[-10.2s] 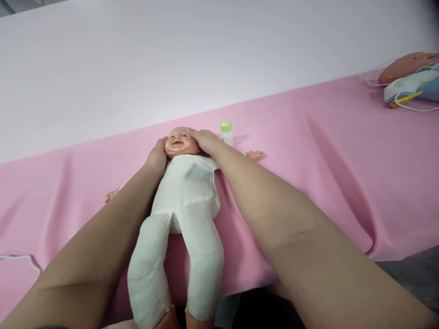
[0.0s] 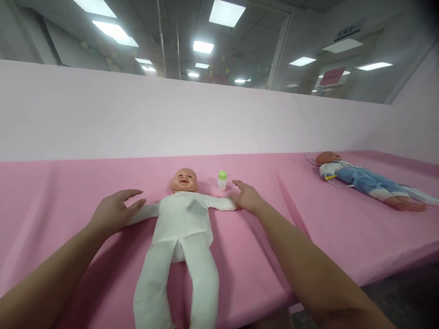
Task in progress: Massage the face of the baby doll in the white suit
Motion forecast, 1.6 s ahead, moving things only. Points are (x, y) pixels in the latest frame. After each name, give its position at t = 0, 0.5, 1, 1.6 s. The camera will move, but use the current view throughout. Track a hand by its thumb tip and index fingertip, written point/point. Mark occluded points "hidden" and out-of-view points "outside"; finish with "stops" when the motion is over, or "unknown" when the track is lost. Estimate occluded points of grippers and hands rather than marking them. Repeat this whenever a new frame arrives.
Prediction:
left hand: (147, 201)/(143, 194) (216, 166)/(212, 174) (196, 163)/(204, 175) (148, 178)/(179, 183)
right hand: (229, 194)/(233, 182) (220, 186)/(218, 170) unknown

